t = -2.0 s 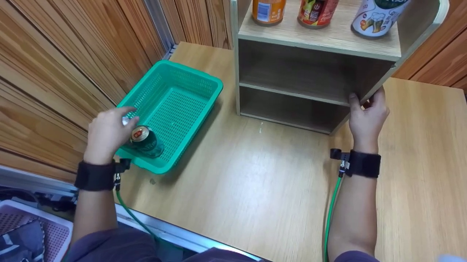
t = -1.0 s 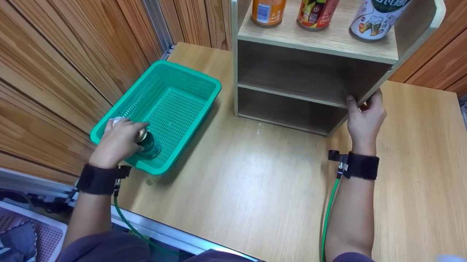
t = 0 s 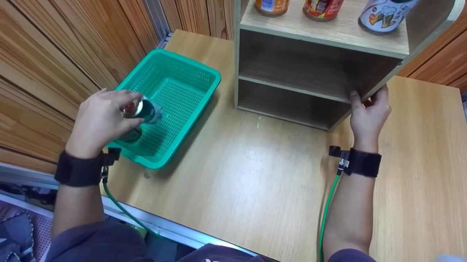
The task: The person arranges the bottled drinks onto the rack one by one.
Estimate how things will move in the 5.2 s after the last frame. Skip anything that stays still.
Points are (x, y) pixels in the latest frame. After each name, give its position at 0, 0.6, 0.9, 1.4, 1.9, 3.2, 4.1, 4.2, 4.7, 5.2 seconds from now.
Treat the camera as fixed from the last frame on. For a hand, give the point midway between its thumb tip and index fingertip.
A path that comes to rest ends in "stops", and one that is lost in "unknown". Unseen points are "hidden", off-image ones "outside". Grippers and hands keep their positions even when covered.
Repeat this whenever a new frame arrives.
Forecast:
green and white drink can: (144, 110) (195, 112) (225, 118) (262, 136) (276, 148) stops
left hand: (148, 110) (201, 113) (232, 116) (269, 133) (284, 145) (290, 136) (236, 54) (238, 55) stops
right hand: (365, 84) (366, 84) (366, 83) (366, 84) (366, 85) (366, 85) (366, 85) (366, 85) (374, 84) (381, 85)

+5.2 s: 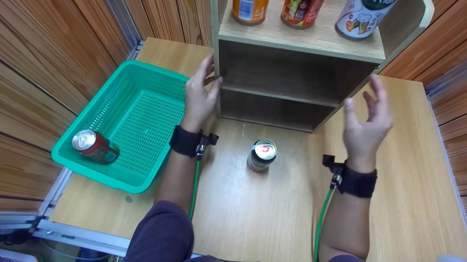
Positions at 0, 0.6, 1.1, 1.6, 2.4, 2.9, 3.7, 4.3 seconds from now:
green and white drink can: (262, 156) (262, 156) (262, 155) (262, 150) (267, 97) (255, 80) (245, 66) (241, 64)
right hand: (363, 90) (269, 150) (266, 156) (269, 147) (273, 93) (262, 75) (258, 58) (252, 52)

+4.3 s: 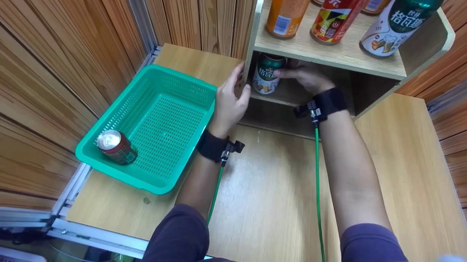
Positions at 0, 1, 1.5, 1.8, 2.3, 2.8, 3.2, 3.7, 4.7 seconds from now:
left hand: (249, 75) (249, 74) (249, 75) (250, 75) (250, 76) (250, 76) (251, 76) (250, 76) (249, 86)
right hand: (278, 64) (283, 72) (300, 79) (316, 87) (345, 98) (393, 102) (410, 102) (379, 101) (366, 100)

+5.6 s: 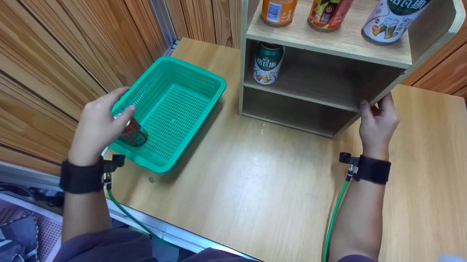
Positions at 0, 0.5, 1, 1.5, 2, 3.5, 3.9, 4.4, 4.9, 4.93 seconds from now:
red cola can: (131, 131) (131, 131) (131, 131) (132, 130) (128, 123) (281, 146) (295, 163) (295, 167) stops
left hand: (138, 97) (140, 105) (143, 113) (138, 122) (132, 114) (290, 147) (305, 162) (301, 167) stops

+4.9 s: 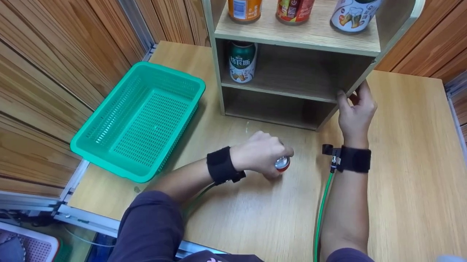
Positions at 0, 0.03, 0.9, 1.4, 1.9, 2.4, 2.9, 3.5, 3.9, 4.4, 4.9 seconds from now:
red cola can: (279, 166) (279, 166) (274, 163) (274, 163) (274, 163) (274, 163) (274, 163) (274, 163) (273, 163) (282, 137) (300, 110)
left hand: (284, 166) (284, 166) (277, 120) (219, 65) (219, 60) (224, 63) stops
right hand: (350, 82) (350, 82) (351, 82) (349, 83) (349, 83) (354, 83) (308, 121) (277, 166) (275, 169) (282, 144) (299, 113)

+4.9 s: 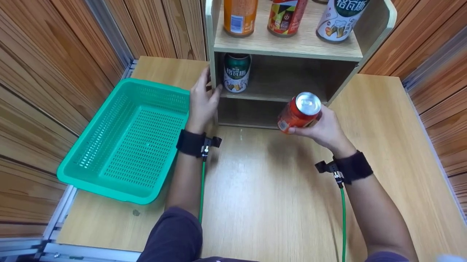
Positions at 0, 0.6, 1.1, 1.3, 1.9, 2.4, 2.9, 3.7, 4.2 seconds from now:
red cola can: (299, 113) (309, 90) (312, 80) (312, 78) (311, 73) stops
right hand: (297, 116) (307, 92) (314, 80) (314, 78) (312, 70) (311, 69) (311, 71) (324, 75) (348, 80)

